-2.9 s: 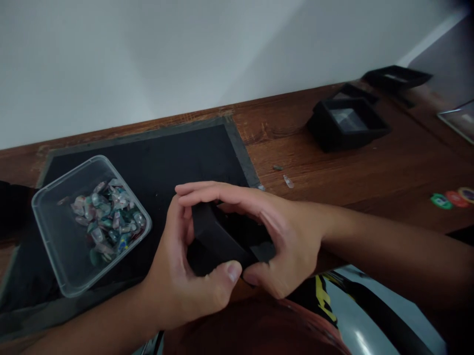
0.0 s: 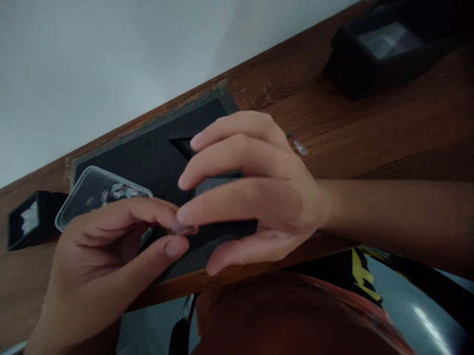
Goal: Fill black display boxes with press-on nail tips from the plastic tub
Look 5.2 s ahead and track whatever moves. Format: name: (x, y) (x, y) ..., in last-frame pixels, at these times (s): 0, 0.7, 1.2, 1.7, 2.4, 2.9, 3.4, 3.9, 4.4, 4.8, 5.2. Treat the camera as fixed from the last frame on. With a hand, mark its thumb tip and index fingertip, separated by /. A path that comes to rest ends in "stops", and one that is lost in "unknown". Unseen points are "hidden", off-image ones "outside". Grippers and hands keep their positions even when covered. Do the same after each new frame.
silver-grey nail tip: (182, 229) (185, 227) (184, 234) (185, 233) (188, 218) (193, 220) (198, 222) (226, 208) (214, 207) (211, 205) (209, 205)
pink and orange nail tip: hidden hidden hidden (190, 241) (195, 218) (193, 202) (210, 192) (215, 190) stops
left hand: (187, 231)/(188, 224) (204, 241)/(200, 243) (192, 246)/(204, 243) (204, 237)/(199, 230) (185, 225)/(192, 229) unknown
right hand: (205, 264)/(180, 215) (157, 235)/(184, 234) unknown

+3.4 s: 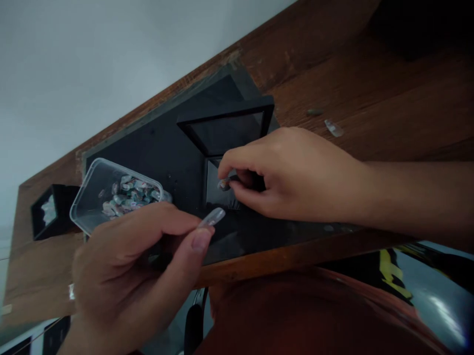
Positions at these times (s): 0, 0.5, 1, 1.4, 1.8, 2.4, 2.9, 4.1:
silver-grey nail tip: (213, 218) (243, 202) (230, 200) (226, 198) (223, 198) (224, 196) (225, 193) (228, 182)
pink and orange nail tip: (223, 183) (228, 181) (231, 178) stops
left hand: (205, 223)/(205, 235) (233, 208)/(240, 222) (221, 202)/(219, 227) (221, 203)/(212, 226) (224, 205)/(217, 231) (226, 206)/(220, 216) (226, 206)/(218, 208) (221, 199)/(224, 190)
right hand: (240, 180)/(224, 179) (242, 179)/(228, 179) (242, 175)/(227, 175) (242, 182)/(231, 178) (238, 186)/(236, 176) (243, 179)/(234, 174) (241, 179)/(234, 173) (240, 180)/(236, 171)

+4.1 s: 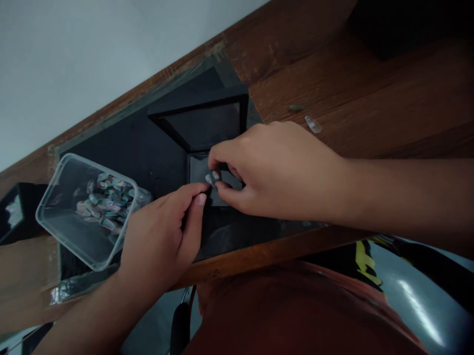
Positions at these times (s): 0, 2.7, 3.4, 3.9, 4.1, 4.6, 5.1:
silver-grey nail tip: (209, 179) (208, 168) stops
pink and grey patterned nail tip: hidden hidden (115, 186) (137, 199) (153, 209) (176, 211) (182, 211)
left hand: (202, 197)/(206, 188) (117, 196)/(121, 195) (119, 185)/(122, 189) unknown
right hand: (222, 177)/(219, 167) (207, 183)/(207, 183) (208, 188)/(209, 186) (182, 220)/(178, 181) (180, 234)/(173, 186) (191, 214)/(170, 198) (193, 212)/(175, 200)

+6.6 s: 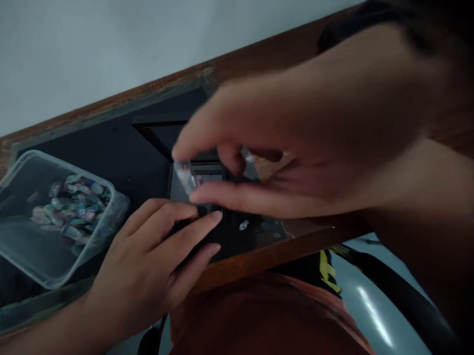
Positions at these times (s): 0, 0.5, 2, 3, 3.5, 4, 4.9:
pink and grey patterned nail tip: (185, 177) (208, 183) (204, 180) stops
small pale blue nail tip: (244, 226) (244, 226) (214, 223) (188, 216) (188, 217) (193, 229) (184, 220)
left hand: (205, 239)/(219, 215) (193, 220)/(202, 216) (205, 227)/(197, 217) (184, 218)/(186, 219) (181, 214)/(188, 215) (185, 223)/(197, 228) (174, 212)/(180, 238)
right hand: (188, 193)/(174, 159) (214, 185)/(215, 177) (223, 212)/(234, 226) (201, 210)/(191, 223) (194, 207)/(192, 220) (197, 232)/(214, 234) (186, 224)/(184, 226)

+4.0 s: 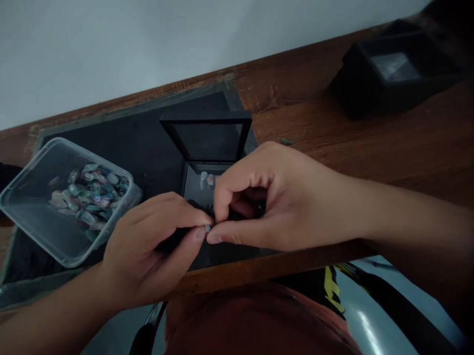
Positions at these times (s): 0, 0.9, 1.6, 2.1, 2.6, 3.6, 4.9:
small pale blue nail tip: (207, 228) (200, 218) (199, 217) (195, 227) (198, 227) (217, 235) (207, 206)
left hand: (200, 221)/(211, 227) (192, 209)/(195, 235) (194, 218)/(196, 207) (199, 231)/(193, 217) (194, 226)/(201, 218) (216, 232)/(219, 226) (205, 211)/(205, 206)
right hand: (212, 231)/(229, 235) (205, 222)/(202, 223) (195, 236)/(205, 229) (192, 250)/(206, 240) (190, 249)/(199, 232) (229, 199)/(234, 184) (226, 191)/(226, 177)

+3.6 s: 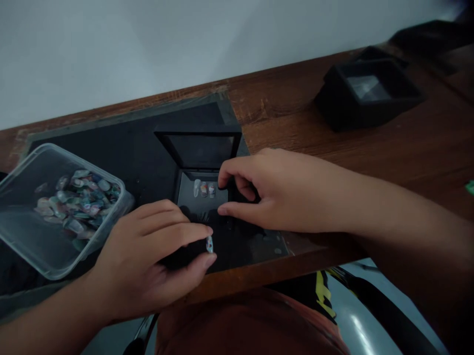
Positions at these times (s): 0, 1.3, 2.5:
small pale blue nail tip: (210, 244) (200, 213) (240, 256)
left hand: (208, 240)/(212, 234) (198, 219)/(198, 213) (237, 270)/(235, 243)
right hand: (221, 207)/(226, 191) (219, 198)/(219, 185) (217, 198)/(217, 186)

